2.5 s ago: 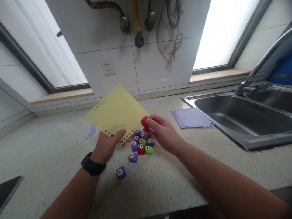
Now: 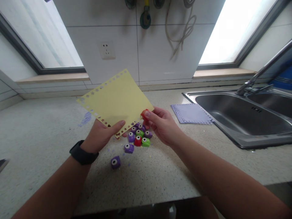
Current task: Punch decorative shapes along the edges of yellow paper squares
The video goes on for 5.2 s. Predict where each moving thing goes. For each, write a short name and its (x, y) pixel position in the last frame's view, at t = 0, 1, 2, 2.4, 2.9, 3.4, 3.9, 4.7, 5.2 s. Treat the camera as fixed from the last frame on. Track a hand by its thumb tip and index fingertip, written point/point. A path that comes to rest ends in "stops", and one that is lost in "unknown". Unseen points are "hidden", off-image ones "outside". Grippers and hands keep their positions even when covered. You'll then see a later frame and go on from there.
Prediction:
yellow paper square: (116, 102) (116, 102) (115, 102) (123, 108) (124, 108) (126, 110) (128, 110) (130, 112) (128, 110)
red craft punch: (145, 114) (146, 114) (152, 108) (151, 118) (150, 120) (150, 121) (150, 121) hidden hidden
left hand: (125, 121)/(125, 115) (126, 122)/(126, 116) (119, 117)/(120, 112) (121, 121)/(121, 118) (117, 115)/(121, 118) (118, 117)/(123, 116) (118, 117)/(122, 118) (115, 113)/(118, 115) (113, 112)/(115, 114)
right hand: (144, 112)/(143, 116) (145, 112)/(145, 116) (153, 103)/(149, 109) (148, 114)/(148, 118) (146, 118)/(147, 121) (149, 107)/(146, 115) (146, 112)/(145, 115) (148, 109)/(148, 112) (149, 109)/(148, 112)

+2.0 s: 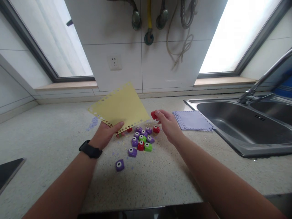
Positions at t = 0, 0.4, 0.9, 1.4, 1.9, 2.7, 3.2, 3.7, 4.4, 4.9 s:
yellow paper square: (121, 109) (128, 115) (129, 114) (131, 116) (132, 116) (134, 118) (133, 117) (119, 104) (120, 104) (123, 105)
red craft punch: (154, 115) (153, 124) (153, 125) stops
green craft punch: (143, 139) (143, 139) (143, 139) (143, 139) (143, 139) (143, 139) (143, 139) (143, 139) (140, 136) (148, 117)
left hand: (124, 123)/(125, 118) (126, 126)/(126, 124) (122, 121)/(126, 123) (124, 122)/(128, 122) (123, 122)/(127, 124) (121, 119)/(123, 121) (120, 118)/(121, 120) (110, 112)/(110, 113) (112, 112)/(110, 115) (116, 115)/(113, 116)
right hand: (155, 110)/(152, 116) (150, 121)/(151, 125) (149, 124)/(149, 127) (151, 114)/(149, 122) (149, 118)/(148, 121) (151, 116)/(150, 119) (151, 116)/(150, 119) (145, 133)/(141, 134) (142, 140)/(139, 133) (147, 122)/(149, 115)

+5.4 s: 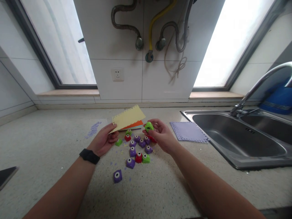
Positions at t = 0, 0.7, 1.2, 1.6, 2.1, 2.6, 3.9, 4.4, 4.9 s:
yellow paper square: (128, 118) (131, 133) (134, 126) (127, 143) (122, 125) (129, 132) (130, 127) (132, 133) (143, 170)
green craft punch: (149, 127) (149, 128) (151, 126) (145, 131) (150, 125) (158, 125) (157, 129) (156, 132) (161, 157)
left hand: (119, 126)/(114, 128) (121, 130)/(124, 126) (123, 135)/(112, 112) (122, 138)/(125, 132) (119, 128)/(118, 125) (123, 132)/(123, 131) (122, 132)/(124, 123) (119, 150)/(118, 118) (135, 150)/(142, 150)
right hand: (148, 131)/(150, 123) (148, 133)/(148, 124) (150, 127)/(147, 124) (145, 132)/(144, 130) (148, 129)/(148, 122) (155, 132)/(156, 119) (157, 131)/(154, 125) (155, 136)/(151, 126) (172, 174)/(153, 150)

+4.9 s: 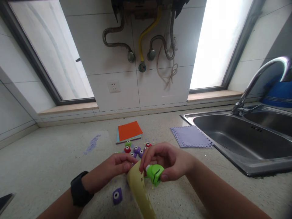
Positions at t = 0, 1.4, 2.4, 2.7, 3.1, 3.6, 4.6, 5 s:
yellow paper square: (139, 189) (117, 186) (117, 184) (117, 185) (117, 184) (115, 186) (114, 201) (114, 201)
green craft punch: (155, 174) (136, 155) (136, 163) (137, 162) (137, 162) (136, 163) (132, 167) (132, 167)
left hand: (131, 165)/(139, 164) (117, 170)/(121, 163) (113, 176)/(120, 167) (113, 176)/(120, 166) (112, 176)/(119, 165) (117, 170)/(122, 170) (123, 172)/(123, 176) (122, 173)/(123, 176)
right hand: (168, 193)/(147, 166) (139, 165)/(136, 148) (142, 174)/(133, 159) (142, 173)/(133, 158) (141, 173)/(133, 157) (139, 172)/(133, 158) (128, 168)/(128, 169) (128, 168)/(129, 170)

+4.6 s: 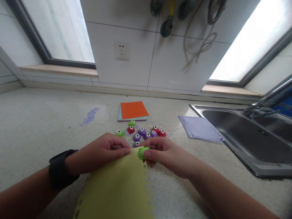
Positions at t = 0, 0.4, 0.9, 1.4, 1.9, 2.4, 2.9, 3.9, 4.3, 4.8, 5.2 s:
yellow paper square: (118, 186) (118, 185) (118, 185) (117, 186) (117, 188) (115, 190) stops
right hand: (141, 154)/(137, 153) (141, 154)/(139, 155) (140, 154)/(139, 157) (139, 156)/(142, 158) (140, 157)/(141, 157) (139, 157)/(141, 159) (139, 158)/(140, 159) (139, 160)/(140, 159) stops

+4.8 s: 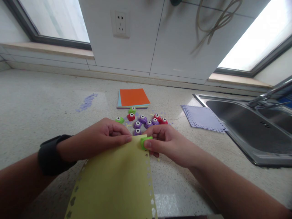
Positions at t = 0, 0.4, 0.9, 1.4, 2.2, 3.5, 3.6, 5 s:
yellow paper square: (114, 176) (114, 176) (114, 176) (113, 177) (113, 176) outside outside (111, 175)
green craft punch: (146, 142) (146, 142) (146, 143) (146, 144) (160, 121) (172, 154) (168, 160) hidden
left hand: (133, 141)/(131, 147) (132, 142)/(131, 147) (132, 143)/(131, 147) (131, 142)/(130, 146) (133, 137)/(129, 145) (121, 177)/(115, 176) (121, 180)/(112, 179) (76, 153)/(93, 131)
right hand: (141, 147)/(142, 146) (140, 148)/(141, 145) (139, 153)/(145, 145) (138, 155)/(145, 143) (159, 117)/(156, 122) (169, 151)/(169, 151) (167, 157)/(167, 157) (147, 182)/(152, 179)

